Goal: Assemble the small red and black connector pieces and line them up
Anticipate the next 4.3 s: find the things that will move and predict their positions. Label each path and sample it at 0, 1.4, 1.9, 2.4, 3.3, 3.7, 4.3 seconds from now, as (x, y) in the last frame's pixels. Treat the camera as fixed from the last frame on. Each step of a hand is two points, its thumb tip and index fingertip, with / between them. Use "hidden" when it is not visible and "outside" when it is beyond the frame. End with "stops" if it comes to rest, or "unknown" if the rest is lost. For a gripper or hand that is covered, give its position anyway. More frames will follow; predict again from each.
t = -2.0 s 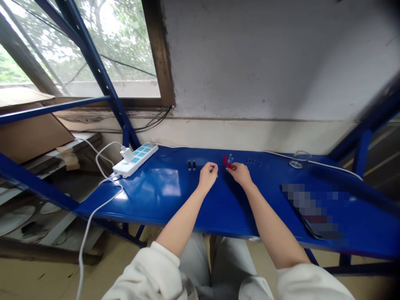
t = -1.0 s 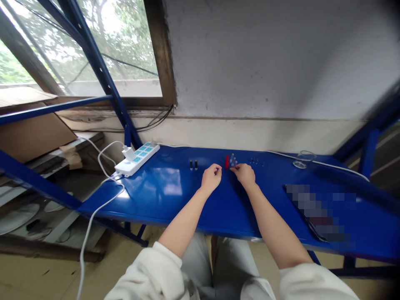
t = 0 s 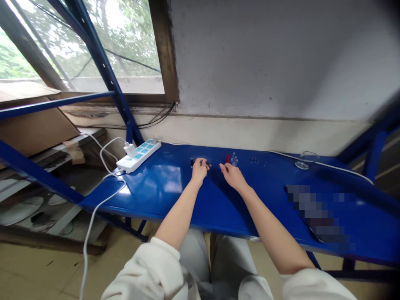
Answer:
black connector piece: (192, 163) (192, 163) (192, 163) (192, 163) (192, 163) (192, 163) (212, 158)
black connector piece: (203, 162) (213, 166) (215, 167) (227, 167) (227, 166) (227, 165) hidden
left hand: (205, 161)/(208, 161) (221, 164)/(220, 166) (221, 167)/(220, 166) (231, 169)/(229, 168) (227, 169)/(224, 166) (205, 161)/(187, 155) (212, 158)/(213, 157)
right hand: (221, 165)/(223, 174) (227, 175)/(229, 175) (237, 174)/(238, 174) (235, 171)/(236, 171) (234, 172)/(237, 172) (235, 173)/(238, 173) (223, 162)/(220, 173)

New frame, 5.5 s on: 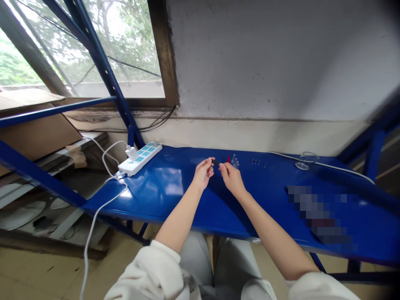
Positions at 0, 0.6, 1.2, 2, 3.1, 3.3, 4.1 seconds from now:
black connector piece: (213, 161) (211, 161) (209, 161) (216, 164) (227, 168) (227, 170) (224, 166)
left hand: (212, 159)/(214, 159) (210, 158)/(213, 159) (207, 156)/(211, 160) (217, 160)/(217, 160) (231, 175)/(229, 176) (231, 174)/(230, 171) (230, 166)/(231, 164)
right hand: (222, 166)/(219, 170) (220, 167)/(219, 167) (219, 169)/(218, 168) (221, 168)/(219, 167) (235, 176)/(237, 177) stops

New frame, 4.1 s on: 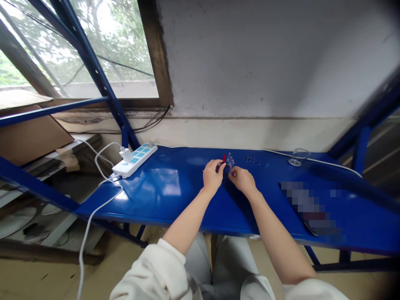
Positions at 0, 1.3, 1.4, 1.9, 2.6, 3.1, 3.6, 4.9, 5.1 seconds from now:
black connector piece: (219, 165) (217, 164) (216, 163) (206, 157) (184, 163) stops
left hand: (225, 164)/(226, 162) (223, 162)/(223, 160) (223, 161)/(223, 160) (211, 160)/(208, 163) (186, 167)/(185, 168) (202, 163)/(199, 156) (219, 173)/(226, 164) (216, 167)/(216, 166) (216, 167)/(217, 165)
right hand: (231, 175)/(231, 175) (227, 168)/(228, 167) (226, 165)/(226, 165) (226, 165)/(225, 160) (242, 166)/(241, 165) (237, 175)/(237, 172) (232, 173)/(234, 171) (224, 174)/(224, 175) (225, 174)/(225, 176)

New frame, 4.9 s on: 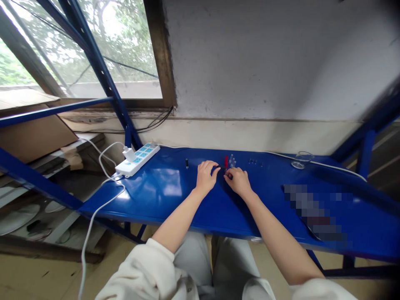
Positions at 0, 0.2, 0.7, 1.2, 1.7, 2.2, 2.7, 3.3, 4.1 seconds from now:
black connector piece: (218, 168) (218, 168) (224, 170) (222, 172) (201, 148) (193, 163) stops
left hand: (219, 168)/(218, 167) (219, 168)/(220, 166) (222, 172)/(226, 166) (222, 172)/(222, 171) (200, 146)/(199, 145) (193, 160)/(193, 159) (191, 161)/(191, 160) (190, 161)/(190, 160) (224, 167)/(226, 167)
right hand: (227, 176)/(227, 177) (228, 176)/(227, 177) (227, 174)/(228, 176) (225, 176)/(227, 178) (222, 175)/(220, 175) (221, 176)/(219, 178) (222, 176)/(219, 178) (228, 173)/(228, 176) (234, 171)/(236, 170)

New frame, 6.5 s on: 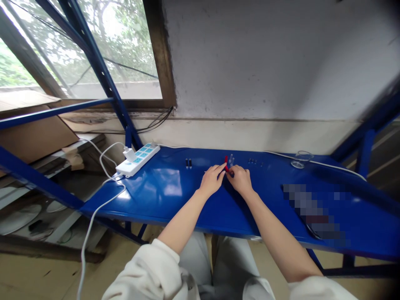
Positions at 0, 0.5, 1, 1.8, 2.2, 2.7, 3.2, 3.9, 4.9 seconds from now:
red connector piece: (226, 168) (226, 171) (199, 155) (194, 161) stops
red connector piece: (226, 161) (226, 161) (226, 161) (226, 161) (226, 161) (226, 161) (224, 161) (222, 162) (218, 165)
left hand: (224, 172)/(228, 164) (223, 171)/(223, 170) (199, 154)/(199, 154) (194, 160)/(194, 159) (194, 160)/(195, 160) (199, 157)/(199, 152) (221, 170)/(228, 158) (221, 162)/(221, 161) (214, 166)/(213, 165)
right hand: (228, 172)/(230, 174) (228, 172)/(227, 173) (225, 172)/(224, 173) (226, 173)/(224, 175) (226, 173)/(224, 174) (230, 173)/(229, 173) (229, 172)/(229, 168) (226, 171)/(228, 165) (233, 165)/(232, 165)

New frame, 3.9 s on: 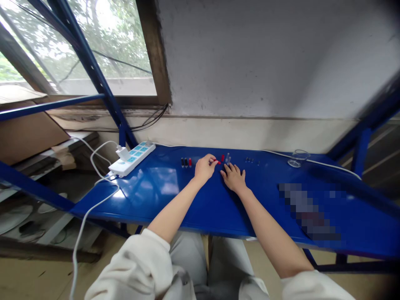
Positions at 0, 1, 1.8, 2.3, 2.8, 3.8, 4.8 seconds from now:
red connector piece: (217, 162) (213, 165) (221, 165) (198, 158) (194, 162) (198, 163) hidden
red connector piece: (223, 158) (223, 158) (223, 158) (223, 158) (223, 158) (223, 158) (209, 162)
clear plastic tube: hidden (222, 165) (223, 167) (200, 162) (194, 166) (194, 165) hidden
left hand: (216, 162)/(216, 161) (210, 166)/(208, 165) (221, 168)/(220, 166) (196, 155)/(199, 157) (191, 159)/(195, 161) (219, 165)/(223, 152) (207, 164)/(206, 164)
right hand: (222, 171)/(224, 165) (229, 165)/(227, 165) (226, 169)/(222, 162) (223, 173)/(220, 162) (223, 174)/(220, 163) (228, 172)/(224, 169) (221, 167)/(223, 161)

